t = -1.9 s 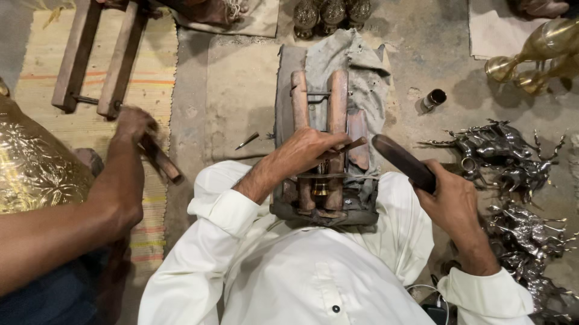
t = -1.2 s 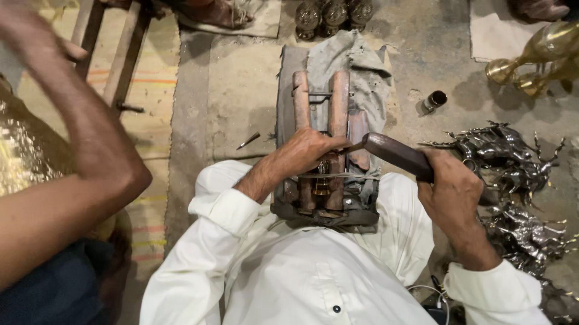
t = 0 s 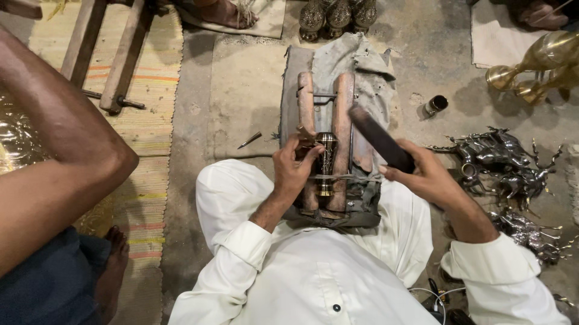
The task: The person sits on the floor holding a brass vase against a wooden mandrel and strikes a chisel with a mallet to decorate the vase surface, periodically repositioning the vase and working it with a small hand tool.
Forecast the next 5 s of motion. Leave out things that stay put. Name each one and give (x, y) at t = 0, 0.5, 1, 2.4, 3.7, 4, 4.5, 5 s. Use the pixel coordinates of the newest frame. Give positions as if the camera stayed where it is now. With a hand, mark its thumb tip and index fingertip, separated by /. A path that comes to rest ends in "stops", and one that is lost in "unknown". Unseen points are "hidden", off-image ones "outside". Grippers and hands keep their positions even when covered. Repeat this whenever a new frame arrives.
dark wooden mallet stick: (394, 153) (402, 115) (410, 106) (431, 122) (433, 156) (434, 157) (437, 142) (434, 141)
small engraving chisel: (308, 139) (311, 141) (321, 139) (335, 138) (350, 142) (349, 141) (349, 140) (341, 136)
left hand: (321, 147)/(313, 134) (323, 147)/(314, 135) (327, 148)/(318, 137) (331, 149)/(332, 133) (336, 154)/(346, 139) (336, 148)/(347, 134) (329, 147)/(346, 133) (334, 149)/(336, 132)
right hand: (381, 172)/(383, 148) (387, 118)/(367, 100) (408, 111)/(396, 86) (430, 136)/(420, 111) (433, 169)/(431, 145) (432, 169)/(435, 142) (432, 153)/(438, 129) (429, 148)/(424, 123)

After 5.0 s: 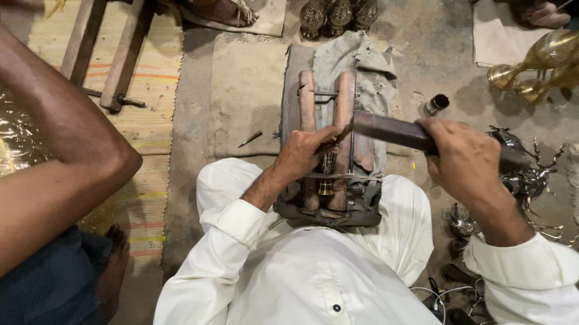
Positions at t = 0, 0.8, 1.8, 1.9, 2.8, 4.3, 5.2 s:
dark wooden mallet stick: (436, 141) (413, 115) (450, 127) (429, 129) (385, 131) (438, 139) (443, 129)
small engraving chisel: (342, 135) (325, 137) (331, 136) (305, 132) (317, 127) (336, 132) (322, 127)
left hand: (334, 148)/(337, 131) (331, 147)/(324, 136) (326, 145)/(332, 127) (317, 136)/(313, 125) (329, 139)/(319, 132) (338, 141)/(336, 123) (328, 133)/(324, 124)
right hand: (431, 147)/(425, 122) (401, 112)/(390, 98) (439, 143)/(426, 112) (420, 138)/(416, 113) (373, 144)/(368, 124) (432, 148)/(429, 124) (431, 137)/(424, 118)

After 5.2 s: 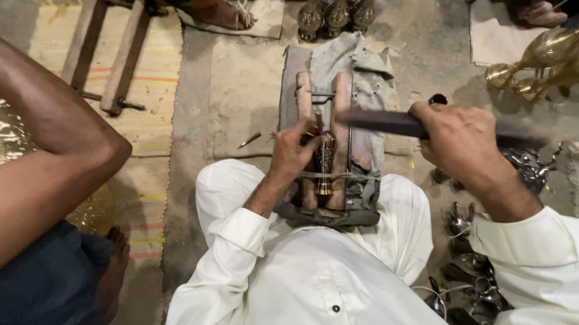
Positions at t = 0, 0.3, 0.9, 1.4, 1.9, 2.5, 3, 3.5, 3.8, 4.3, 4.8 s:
dark wooden mallet stick: (440, 127) (417, 135) (434, 133) (434, 154) (436, 153) (449, 130) (422, 142) (434, 113) (418, 133) (431, 134) (449, 143)
small engraving chisel: (319, 126) (335, 129) (348, 130) (351, 134) (355, 135) (348, 131) (333, 132) (331, 132) (329, 130) (346, 140) (343, 132)
left hand: (326, 133)/(322, 124) (336, 143)/(332, 126) (334, 140)/(344, 126) (342, 145)/(350, 127) (340, 140)/(353, 129) (337, 144)/(343, 127) (331, 146)/(330, 126) (333, 144)/(328, 130) (331, 144)/(327, 131) (334, 151)/(344, 134) (334, 145)/(342, 129)
right hand: (428, 135)/(420, 116) (406, 146)/(410, 127) (431, 148)/(431, 120) (426, 165)/(427, 143) (434, 159)/(437, 140) (430, 146)/(433, 123) (415, 148)/(414, 129) (418, 122)/(429, 99) (409, 143)/(414, 119) (419, 143)/(422, 123) (426, 151)/(438, 132)

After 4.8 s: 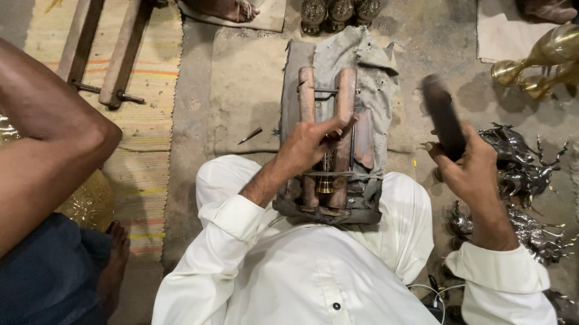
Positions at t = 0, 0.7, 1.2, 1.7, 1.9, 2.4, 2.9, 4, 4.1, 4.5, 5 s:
dark wooden mallet stick: (453, 143) (410, 164) (448, 173) (444, 168) (442, 169) (410, 180) (430, 171) (406, 207) stops
small engraving chisel: (346, 130) (348, 145) (348, 155) (344, 156) (343, 158) (337, 149) (341, 158) (331, 124) (317, 127) (310, 166) (299, 136)
grey cord loop: (336, 173) (336, 173) (336, 173) (336, 173) (336, 173) (336, 173) (336, 173) (336, 173) (336, 173) (335, 173) (334, 155)
left hand: (337, 143)/(345, 126) (337, 155)/(346, 138) (334, 158)/(352, 149) (334, 160)/(348, 148) (331, 161)/(344, 149) (334, 158)/(343, 141) (334, 163)/(348, 152) (342, 149)/(327, 127) (340, 146)/(326, 114) (315, 175)/(310, 164) (314, 152)/(300, 132)
right hand: (429, 150)/(442, 131) (396, 173)/(406, 151) (425, 164)/(440, 154) (431, 169)/(441, 153) (427, 166)/(441, 152) (392, 184)/(405, 168) (429, 176)/(429, 151) (388, 199)/(394, 200) stops

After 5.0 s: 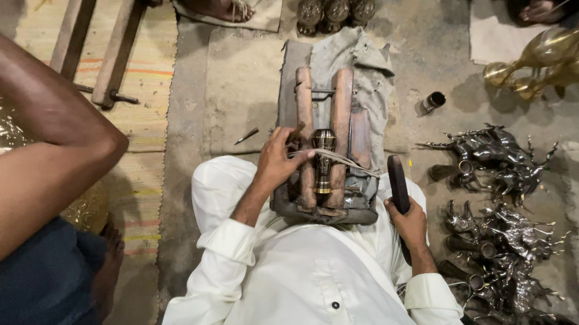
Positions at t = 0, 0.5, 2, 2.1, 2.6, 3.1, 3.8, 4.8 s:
dark wooden mallet stick: (402, 206) (402, 210) (414, 178) (408, 178) (413, 163) (428, 153) (425, 138) (429, 119)
small engraving chisel: (296, 136) (291, 137) (313, 124) (317, 133) (342, 150) (346, 150) (328, 152) (326, 149)
left hand: (311, 152)/(296, 132) (304, 146)/(300, 127) (320, 143)/(317, 128) (323, 152)/(321, 136) (336, 161)/(337, 145) (341, 166)/(340, 150) (329, 165)/(327, 145) (331, 166)/(321, 145)
right hand: (383, 198)/(389, 200) (382, 201)/(383, 196) (395, 189)/(401, 167) (392, 190)/(395, 172) (396, 172)/(404, 148) (423, 165)/(417, 134) (416, 145)/(405, 120) (416, 118)/(401, 108)

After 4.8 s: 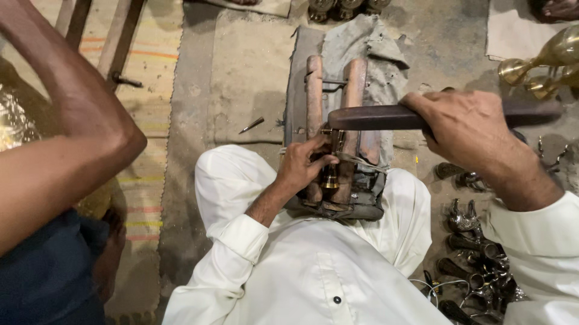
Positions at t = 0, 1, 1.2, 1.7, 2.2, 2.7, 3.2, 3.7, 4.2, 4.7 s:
dark wooden mallet stick: (443, 116) (355, 120) (352, 128) (424, 135) (439, 138) (441, 122) (426, 110) (428, 105) (343, 124) (371, 126)
small engraving chisel: (334, 143) (302, 145) (324, 138) (347, 146) (345, 147) (332, 146) (326, 147) (325, 146) (291, 139) (329, 141)
left hand: (338, 159)/(328, 137) (310, 161)/(307, 143) (329, 158)/(327, 140) (344, 159)/(345, 137) (343, 161)/(343, 141) (330, 156)/(329, 138) (328, 158)/(327, 143) (331, 158)/(328, 144) (304, 158)/(300, 142) (335, 157)/(334, 139)
right hand: (430, 114)/(415, 103) (335, 137)/(332, 123) (336, 144)/(337, 125) (407, 149)/(412, 120) (436, 149)/(430, 120) (431, 130)/(424, 101) (410, 107)/(393, 92) (416, 102)/(397, 89) (330, 139)/(344, 119) (358, 149)/(355, 130)

